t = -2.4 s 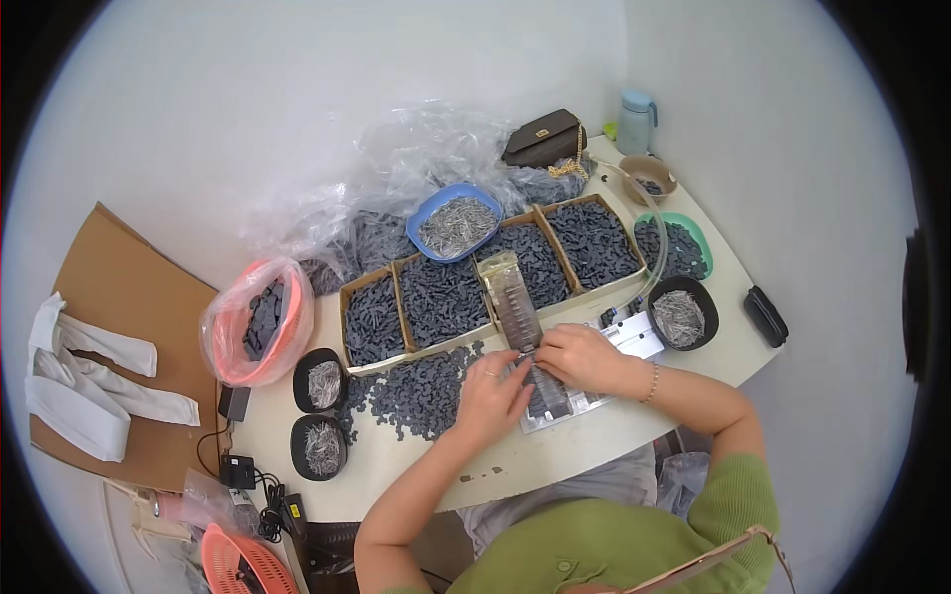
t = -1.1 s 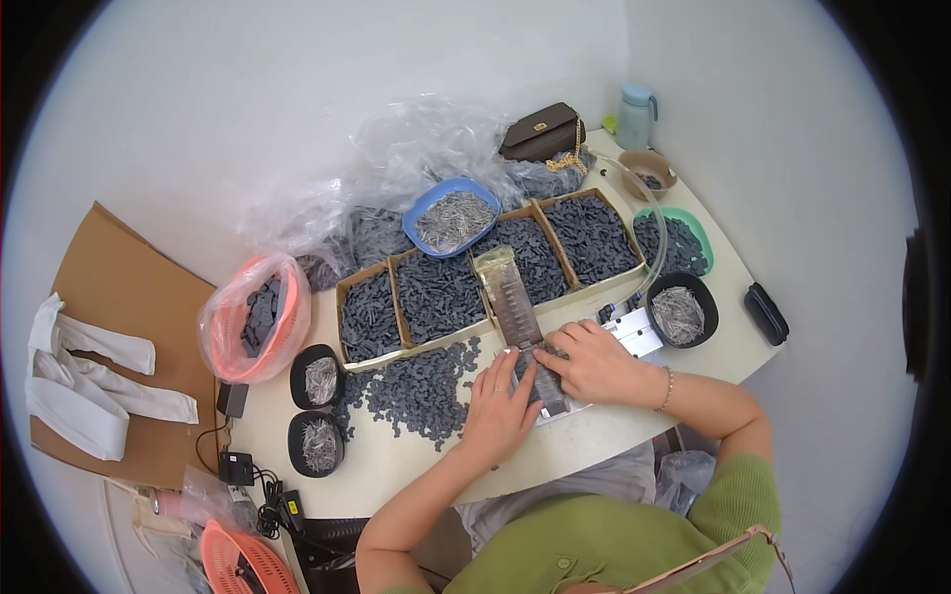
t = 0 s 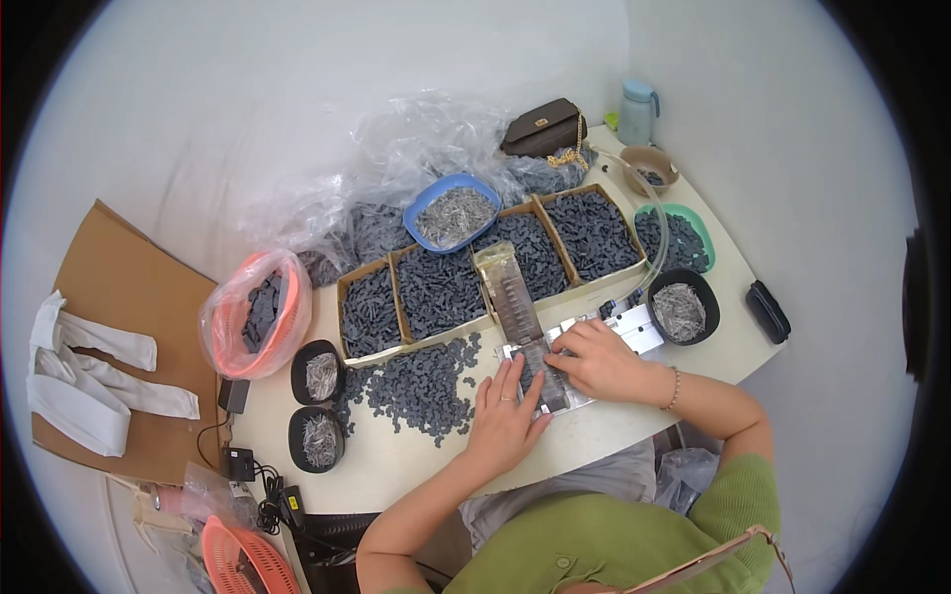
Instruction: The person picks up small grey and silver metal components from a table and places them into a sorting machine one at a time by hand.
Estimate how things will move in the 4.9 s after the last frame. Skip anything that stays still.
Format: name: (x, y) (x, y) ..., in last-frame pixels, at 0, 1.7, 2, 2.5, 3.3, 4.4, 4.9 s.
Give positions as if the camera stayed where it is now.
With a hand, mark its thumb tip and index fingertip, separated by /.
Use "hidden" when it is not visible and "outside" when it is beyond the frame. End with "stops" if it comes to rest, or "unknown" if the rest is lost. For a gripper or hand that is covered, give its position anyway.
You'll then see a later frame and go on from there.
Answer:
assembled grey link strip: (545, 379) (545, 379) (545, 379) (545, 379) (311, 278) hidden hidden
left hand: (546, 417)/(540, 374) (392, 409)/(364, 382) (416, 417)/(382, 384) (518, 416)/(513, 389) (295, 287)/(291, 286) (531, 430)/(540, 408) (463, 368)/(467, 358)
right hand: (574, 373)/(550, 360) (565, 439)/(553, 431) (562, 448)/(548, 436) (523, 300)/(515, 275) (597, 257)/(597, 248) (560, 382)/(559, 375) (550, 418)/(533, 401)

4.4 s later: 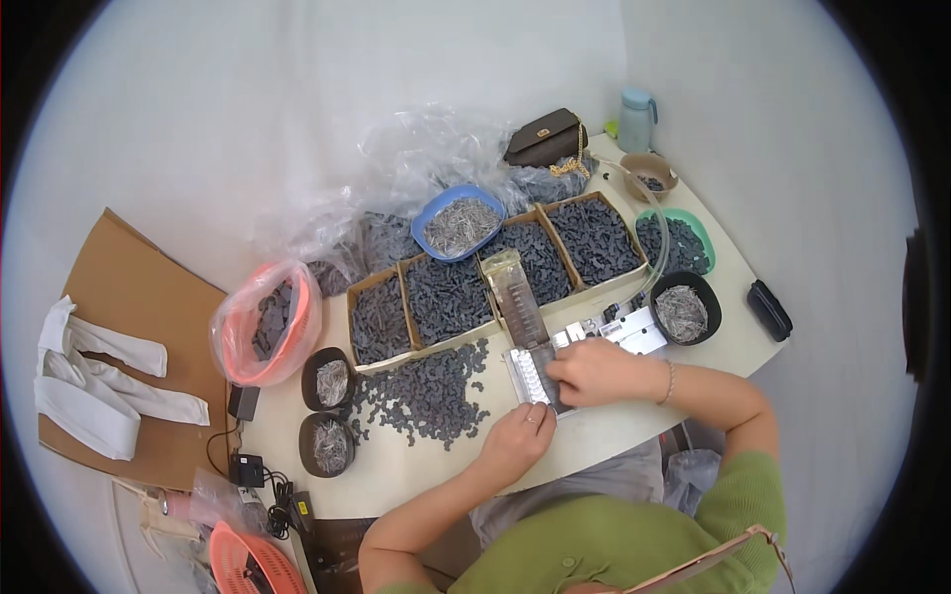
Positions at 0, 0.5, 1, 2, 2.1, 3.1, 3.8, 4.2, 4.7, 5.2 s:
small grey link piece: hidden hidden hidden (537, 289) (541, 311) hidden hidden hidden hidden hidden
left hand: (539, 433)/(548, 411) (472, 373)/(475, 363) (479, 291)/(461, 267) (489, 330)/(491, 322) (515, 370)/(520, 363) (540, 420)/(545, 397) (513, 414)/(523, 400) (535, 411)/(537, 395) (542, 403)/(542, 393) (489, 405)/(493, 392)
right hand: (566, 385)/(565, 378) (557, 421)/(540, 404) (565, 392)/(545, 383) (546, 295)/(537, 288) (549, 313)/(536, 307) (547, 383)/(546, 375) (555, 399)/(540, 389) (541, 380)/(540, 375) (548, 379)/(547, 373) (560, 410)/(554, 398)

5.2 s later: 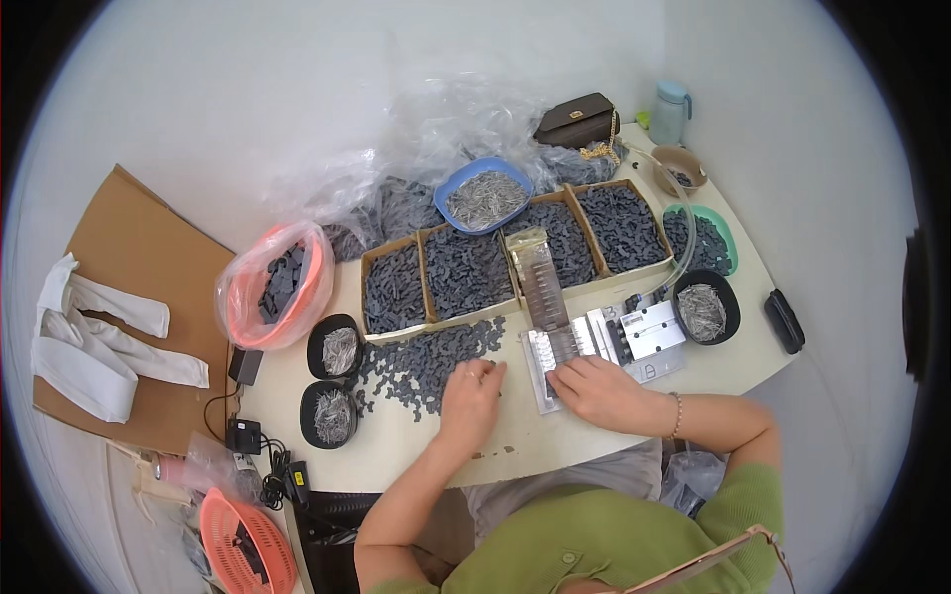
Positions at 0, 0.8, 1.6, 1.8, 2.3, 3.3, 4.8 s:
heap of loose grey links: (423, 367) (423, 367) (423, 367) (441, 374) (462, 371) (495, 363) (495, 363)
left hand: (501, 385)/(505, 373) (544, 385)/(542, 376) (495, 392)/(489, 374) (415, 375)/(387, 350) (490, 411)/(451, 352) (510, 362)/(510, 357) (487, 356)/(494, 348)
right hand: (573, 397)/(567, 384) (506, 345)/(506, 338) (572, 378)/(563, 366) (528, 357)/(519, 352) (512, 357)/(510, 349) (634, 502)/(637, 512) (549, 330)/(543, 323)

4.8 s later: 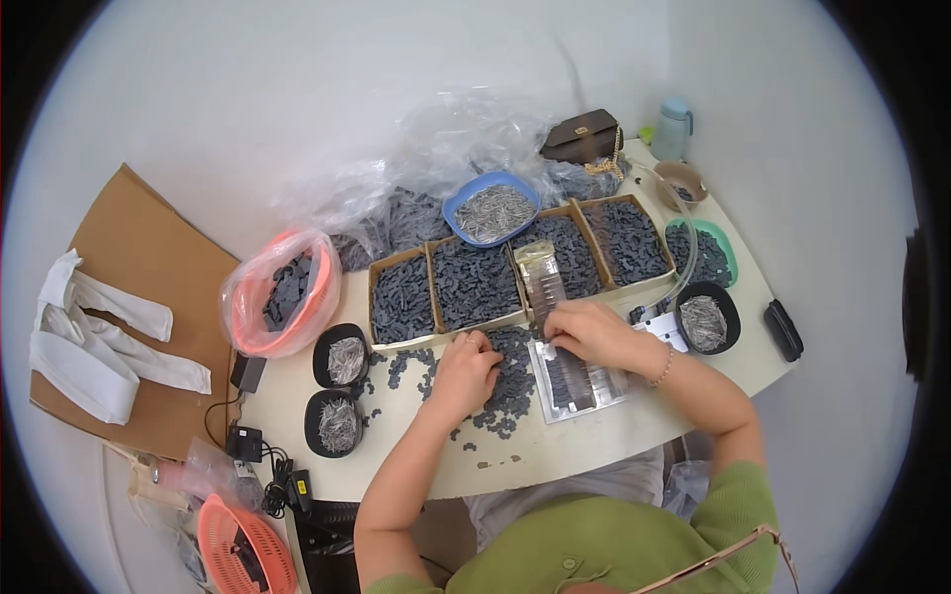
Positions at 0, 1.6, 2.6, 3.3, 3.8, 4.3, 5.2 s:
left hand: (493, 368)/(499, 359) (526, 440)/(517, 393) (327, 404)/(319, 393) (312, 411)/(316, 410) (314, 423)/(310, 424) (393, 413)/(393, 412) (558, 404)/(559, 402)
right hand: (554, 342)/(549, 335) (692, 266)/(692, 260) (675, 184)/(671, 179) (663, 190)/(657, 185) (667, 225)/(659, 219) (557, 351)/(550, 343) (564, 360)/(553, 349)

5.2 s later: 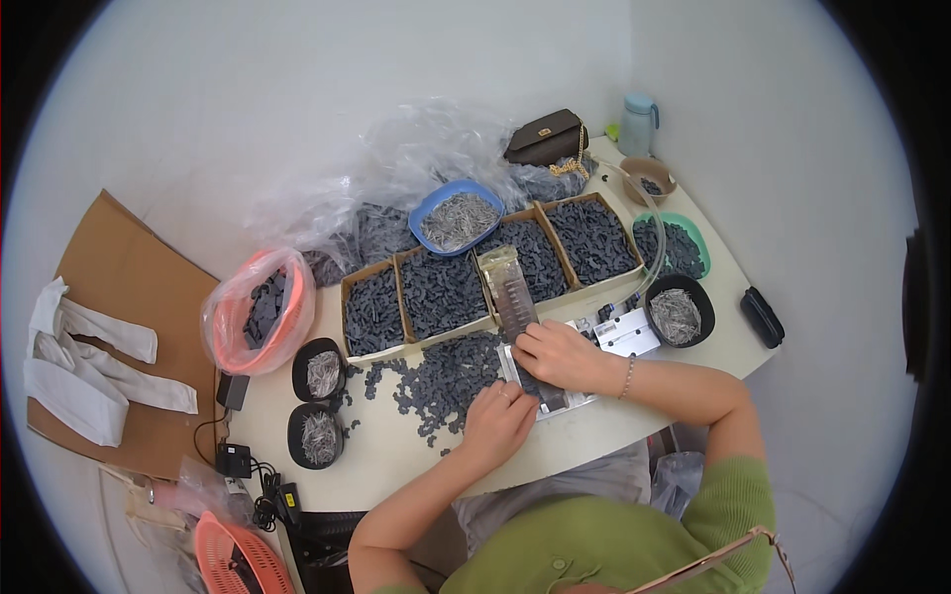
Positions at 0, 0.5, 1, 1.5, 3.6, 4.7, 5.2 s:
bunch of silver pins: hidden hidden hidden hidden (455, 224) (545, 376) (546, 378)
left hand: (533, 406)/(533, 405) (555, 429)/(550, 399) (534, 396)/(524, 361) (518, 358)/(514, 350) (474, 392)/(470, 388) (554, 423)/(549, 388) (545, 407)/(534, 366)
right hand: (536, 363)/(524, 352) (676, 322)/(673, 310) (696, 319)/(689, 314) (678, 307)/(675, 298) (465, 239)/(464, 233) (559, 373)/(544, 359) (568, 380)/(550, 361)

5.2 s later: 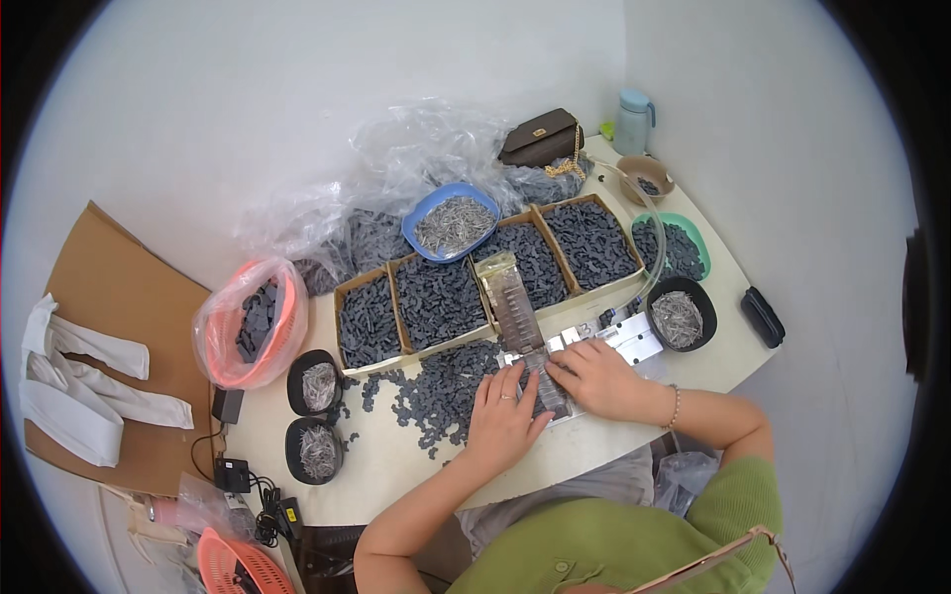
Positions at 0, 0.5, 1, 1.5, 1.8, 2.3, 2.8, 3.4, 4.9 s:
heap of loose grey links: (444, 391) (444, 391) (444, 391) (444, 391) (444, 391) (444, 391) (444, 391) (444, 391) (477, 388)
left hand: (546, 414)/(534, 373) (541, 404)/(531, 366) (539, 399)/(533, 364) (547, 416)/(546, 388) (550, 426)/(545, 390) (556, 425)/(543, 384) (558, 426)/(534, 379) (550, 418)/(531, 375) (461, 378)/(459, 359)
right hand: (569, 386)/(551, 367) (567, 390)/(552, 368) (569, 400)/(557, 375) (519, 275)/(506, 265) (459, 233)/(459, 228) (469, 220)/(467, 215) (471, 229)/(471, 229) (468, 234)/(471, 230) (560, 467)/(551, 437)

